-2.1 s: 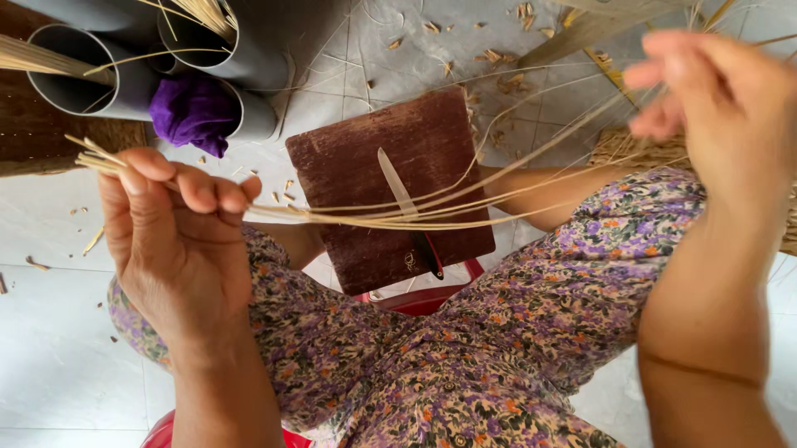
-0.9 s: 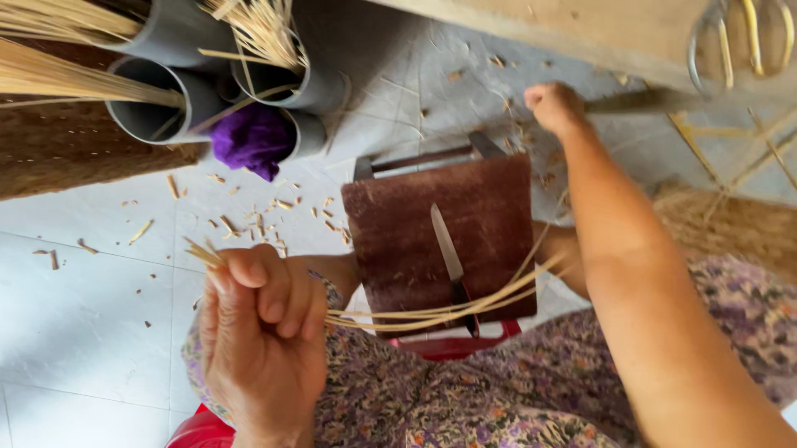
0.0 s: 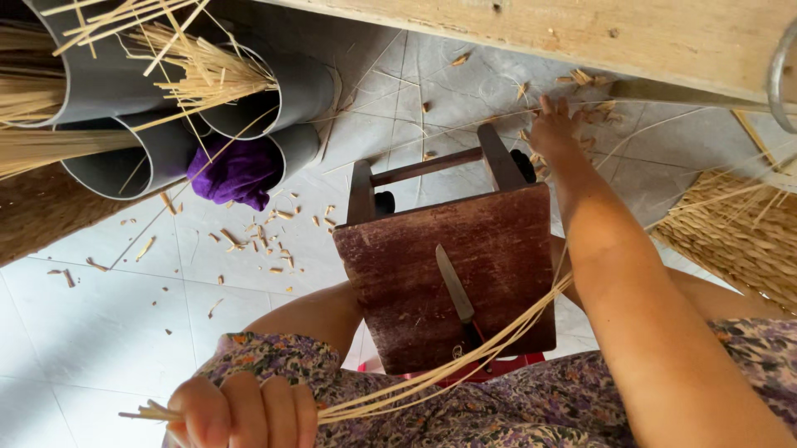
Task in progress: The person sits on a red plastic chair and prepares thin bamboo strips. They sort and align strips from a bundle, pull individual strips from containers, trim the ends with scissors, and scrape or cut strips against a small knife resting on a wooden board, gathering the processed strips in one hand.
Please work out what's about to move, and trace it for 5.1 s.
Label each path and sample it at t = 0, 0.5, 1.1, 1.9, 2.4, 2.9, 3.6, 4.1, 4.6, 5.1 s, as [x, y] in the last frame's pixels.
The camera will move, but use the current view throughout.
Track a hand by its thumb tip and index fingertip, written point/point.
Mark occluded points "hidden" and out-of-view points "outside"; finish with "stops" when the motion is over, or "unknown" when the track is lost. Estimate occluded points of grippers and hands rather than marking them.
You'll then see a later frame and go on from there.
bundle of thin bamboo strips: [417, 386] outside [471, 447] [482, 409] outside outside outside outside outside outside
long bamboo strip with a curled sliver: [467, 127] [472, 100] [621, 446] [449, 364] [494, 443] outside outside outside [787, 388] [774, 348]
left hand: [169, 411]/[212, 439] outside [286, 394]/[332, 322] [257, 359]/[294, 278] outside outside outside outside outside outside
right hand: [529, 116]/[529, 104] [516, 108]/[502, 109] outside [665, 419]/[628, 405] outside outside outside unknown

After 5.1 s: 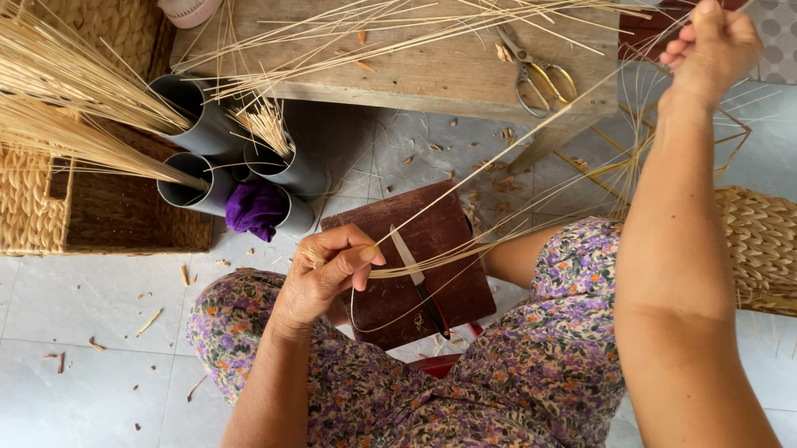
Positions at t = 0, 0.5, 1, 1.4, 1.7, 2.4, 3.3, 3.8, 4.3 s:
bundle of thin bamboo strips: [423, 265] [402, 265] [406, 260] [409, 264] [397, 263] [383, 215] [347, 215] [372, 257] [371, 269]
long bamboo strip with a curled sliver: [498, 157] [332, 134] [348, 152] [362, 163] hidden hidden hidden hidden hidden
left hand: [368, 250]/[378, 261] [296, 236]/[311, 247] [359, 192]/[377, 191] [366, 187]/[385, 187] [347, 193]/[351, 164] [273, 204]/[288, 147] [252, 201]/[277, 158] [276, 201]/[300, 180] [313, 205]/[340, 198]
right hand: outside/[703, 10] [773, 45]/[750, 69] [477, 88]/[476, 86] [388, 142]/[368, 141] [445, 47]/[426, 51] [444, 199]/[431, 199] [374, 221]/[382, 239] [360, 223]/[346, 214] [255, 207]/[239, 196]

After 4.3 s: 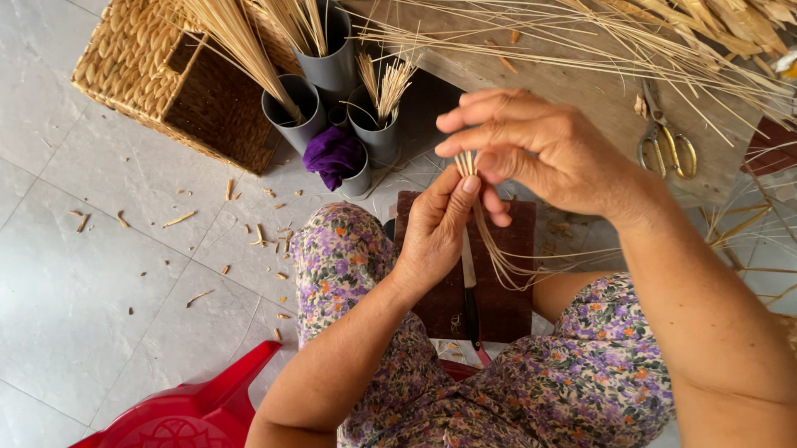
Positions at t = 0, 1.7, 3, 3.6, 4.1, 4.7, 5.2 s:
bundle of thin bamboo strips: [501, 261] [460, 213] [446, 206] [514, 247] [476, 219] [428, 177] [438, 185]
thin bamboo strip: hidden [601, 12] [482, 222] hidden hidden hidden hidden
left hand: [472, 179]/[496, 183] [358, 130]/[381, 128] [337, 129]/[363, 117] [485, 182]/[505, 198] [363, 139]/[381, 148] [258, 146]/[272, 143] [192, 164]/[205, 165]
right hand: [479, 162]/[444, 144] [607, 10]/[607, 11] [512, 236]/[507, 226] [513, 143]/[512, 148] unknown

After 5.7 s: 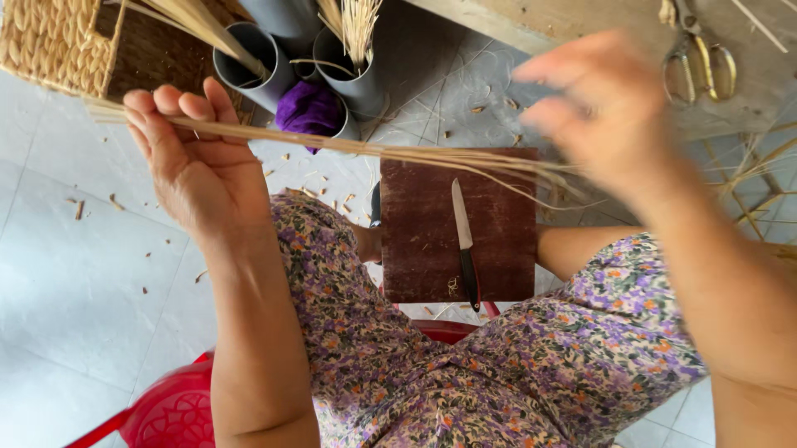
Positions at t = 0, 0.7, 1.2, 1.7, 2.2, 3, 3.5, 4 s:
bundle of thin bamboo strips: [380, 151] [406, 200] [420, 168] [413, 170] [390, 175] [381, 175] [398, 174] [418, 187]
thin bamboo strip: hidden hidden outside outside [455, 150] [482, 179] [494, 205] hidden
left hand: [129, 120]/[144, 103] [184, 132]/[204, 138] [206, 86]/[226, 79] [211, 84]/[237, 81] [208, 84]/[235, 71] [198, 94]/[226, 76] [194, 98]/[225, 80] [184, 110]/[210, 105]
right hand: [536, 126]/[540, 90] outside outside outside [521, 182]/[520, 169] [551, 202]/[555, 194] [537, 210]/[542, 201] [556, 40]/[549, 38]

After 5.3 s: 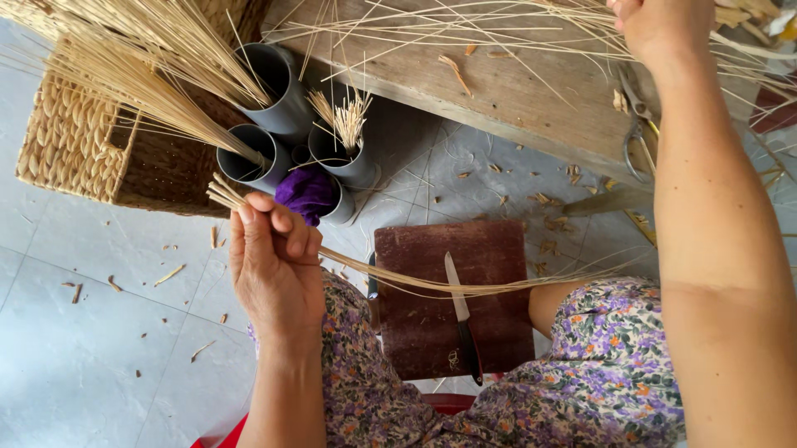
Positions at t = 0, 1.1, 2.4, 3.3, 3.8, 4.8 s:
bundle of thin bamboo strips: [417, 283] [414, 288] [384, 288] [419, 290] [415, 271] [417, 280]
thin bamboo strip: hidden [452, 244] [463, 277] hidden hidden hidden
left hand: [238, 209]/[263, 210] [254, 209]/[281, 199] [222, 231]/[251, 210] [221, 244]/[245, 236] [223, 216]/[247, 213] [223, 224]/[248, 224]

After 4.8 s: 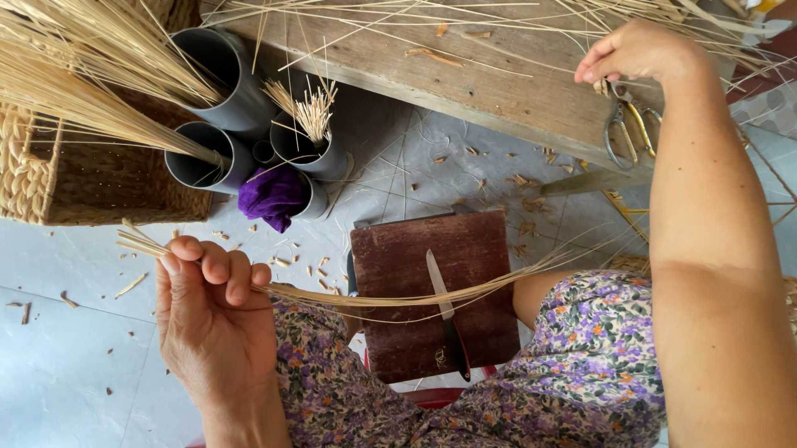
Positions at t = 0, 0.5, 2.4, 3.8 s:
bundle of thin bamboo strips: [392, 301] [374, 300] [383, 303] [369, 310]
left hand: [164, 261]/[194, 259] [165, 261]/[190, 254] [177, 254]/[203, 247] [146, 267]/[174, 260]
right hand: [584, 76]/[578, 76] [564, 50]/[551, 43] unknown

